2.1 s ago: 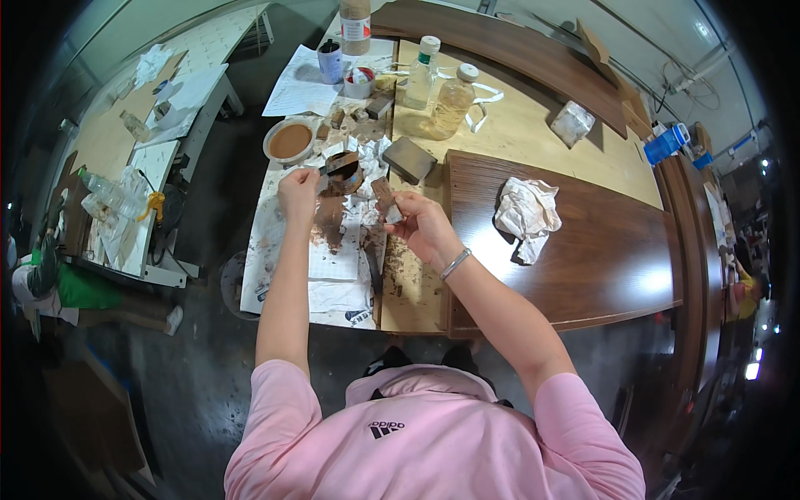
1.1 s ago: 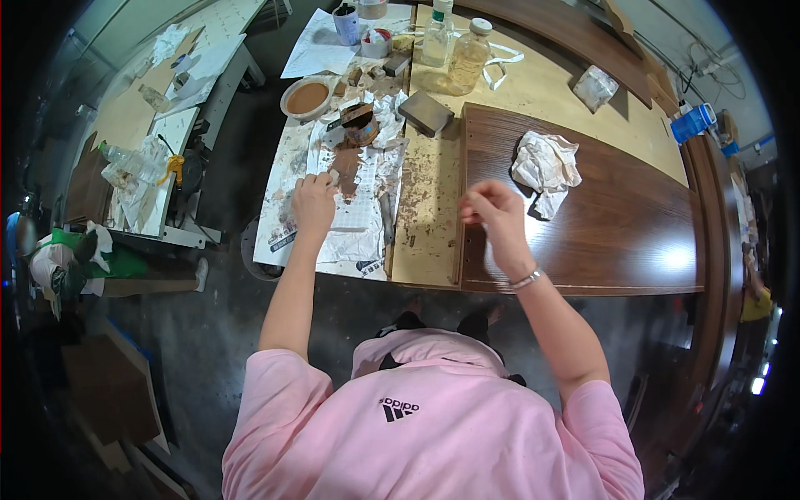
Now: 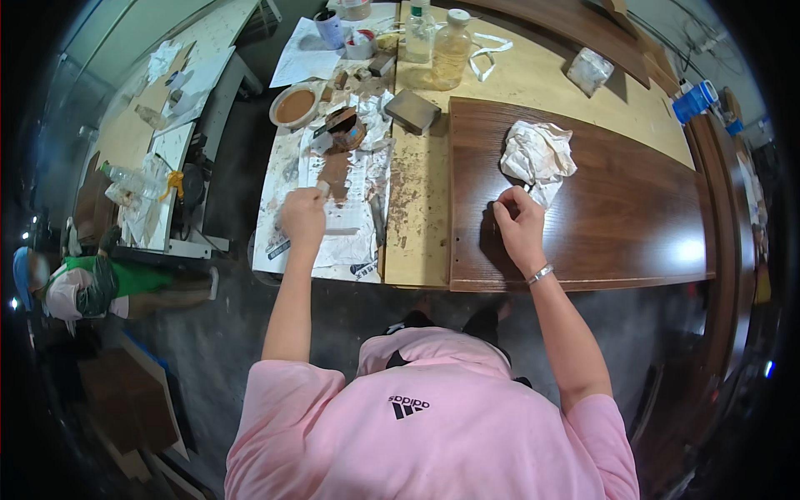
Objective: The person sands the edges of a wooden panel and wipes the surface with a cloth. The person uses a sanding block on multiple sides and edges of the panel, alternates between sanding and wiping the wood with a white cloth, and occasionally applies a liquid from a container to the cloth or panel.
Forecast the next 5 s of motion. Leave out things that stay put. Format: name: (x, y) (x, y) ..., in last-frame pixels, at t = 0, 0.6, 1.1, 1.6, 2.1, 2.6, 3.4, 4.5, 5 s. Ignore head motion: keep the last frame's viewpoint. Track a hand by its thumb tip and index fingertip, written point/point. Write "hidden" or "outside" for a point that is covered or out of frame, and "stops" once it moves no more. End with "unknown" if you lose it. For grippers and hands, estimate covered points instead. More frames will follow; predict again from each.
small flat scraper coated in brown filler: (326, 189) (332, 184) (350, 183) (468, 216) (613, 278) (648, 310) (709, 289) (670, 297) (614, 301)
left hand: (321, 199)/(319, 197) (327, 201)/(325, 196) (337, 185)/(347, 180) (449, 208)/(464, 210) (551, 176)/(552, 176) (574, 167)/(576, 144) (554, 161)/(560, 140) (561, 160)/(567, 141) (531, 159)/(542, 127)
right hand: (498, 205)/(501, 206) (505, 204)/(509, 208) (499, 207)/(504, 208) (487, 227)/(475, 208) (613, 278)/(617, 270) (644, 310)/(651, 308) (707, 286)/(710, 289) (668, 296)/(674, 292) (611, 302)/(620, 298)

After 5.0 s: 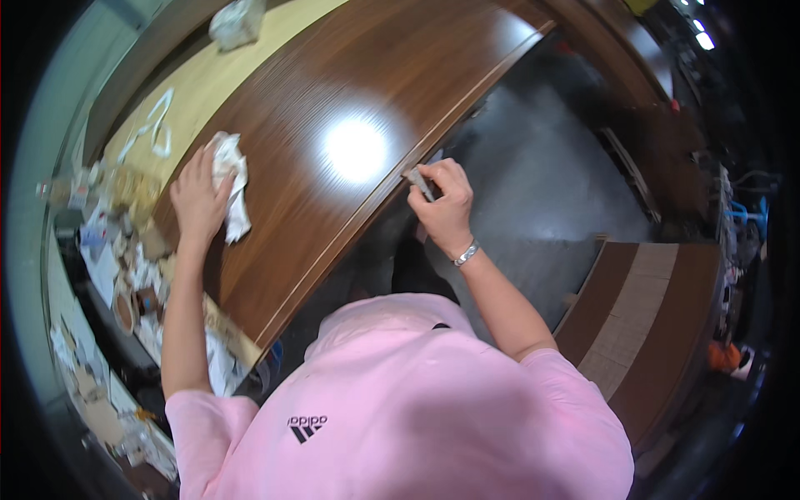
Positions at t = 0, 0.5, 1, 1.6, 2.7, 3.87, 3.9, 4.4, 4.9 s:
small flat scraper coated in brown filler: (420, 182) (285, 334) (267, 325) (210, 366) (407, 190) (423, 180) (423, 182) (422, 184) (332, 219)
left hand: (229, 175)/(209, 145) (241, 167)/(220, 147) (224, 207)/(213, 182) (221, 361)/(228, 349) (233, 185)/(223, 169) (231, 187)/(220, 170) (231, 187)/(220, 170) (229, 187)/(218, 170) (349, 244)/(338, 225)
right hand: (419, 186)/(423, 173) (307, 331)/(297, 321) (295, 312)/(285, 299) (238, 347)/(222, 330) (415, 191)/(419, 175) (441, 172)/(428, 162) (441, 174)/(427, 163) (441, 176)/(431, 171) (356, 213)/(360, 199)

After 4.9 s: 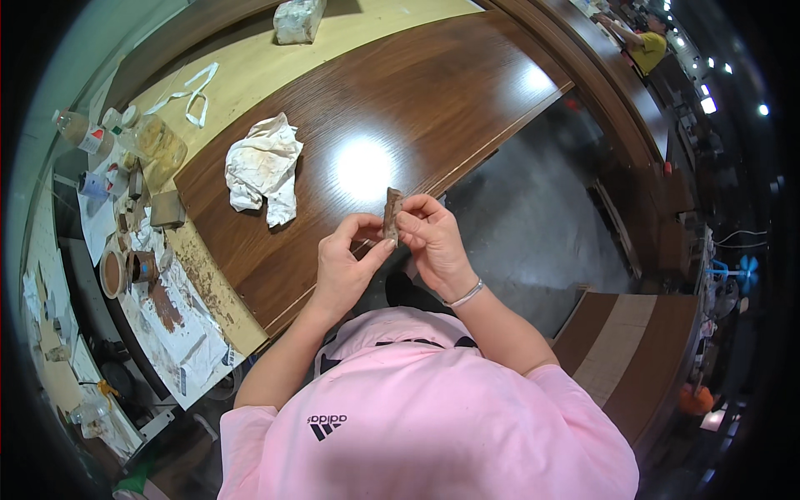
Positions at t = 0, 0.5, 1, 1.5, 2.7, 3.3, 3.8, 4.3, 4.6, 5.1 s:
small flat scraper coated in brown filler: (392, 214) (232, 244) (186, 333) (176, 321) stops
stained white cloth: (265, 166) (265, 166) (265, 166) (265, 166) (398, 211) (491, 157) (505, 149) (561, 106) (574, 93) (574, 96)
left hand: (389, 244)/(381, 226) (250, 260)/(234, 251) (194, 340)/(184, 336) (205, 276)/(194, 266) (287, 146)/(277, 128) (284, 146)/(277, 127) (278, 149)/(273, 127) (251, 173)/(251, 145) stops
right hand: (405, 215)/(409, 205) (412, 228)/(411, 225) (392, 231)/(390, 232) (247, 173)/(231, 139) (370, 250)/(375, 230) (474, 165)/(480, 160) (492, 152)/(499, 150) (553, 102)/(557, 101) (568, 87)/(572, 85) (567, 91)/(571, 90)

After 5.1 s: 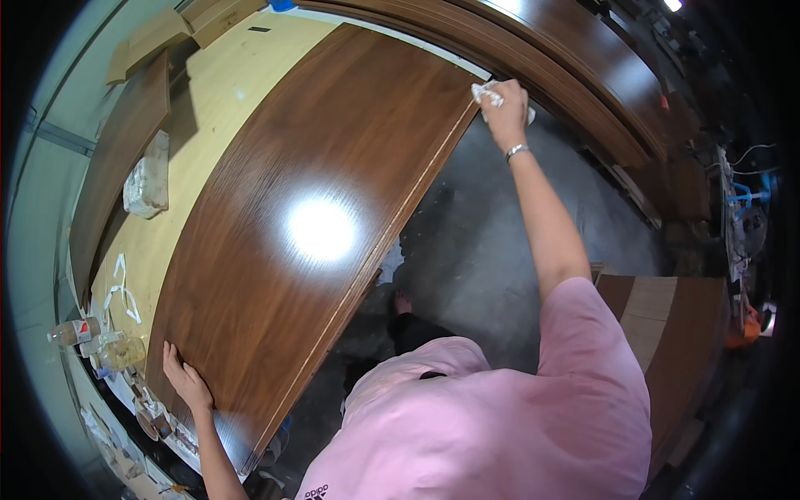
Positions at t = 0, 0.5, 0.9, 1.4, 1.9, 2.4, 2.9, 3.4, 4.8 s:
stained white cloth: (496, 99) (510, 147) (459, 104) (461, 120) (482, 101) (390, 239) (379, 253) (283, 407) (316, 371)
left hand: (184, 366)/(171, 346) (184, 368)/(171, 347) (184, 370)/(171, 349) (185, 371)/(172, 351) (186, 371)/(173, 350) (185, 370)/(172, 349) (186, 359)/(173, 341) (193, 339)/(179, 325) (201, 341)/(186, 328)
right hand: (482, 97)/(488, 92) (541, 132)/(535, 119) (458, 102)/(468, 92) (460, 123)/(466, 114) (477, 97)/(484, 90) (387, 245)/(405, 232) (377, 270)/(380, 257) (286, 416)/(282, 417) (309, 379)/(311, 377)

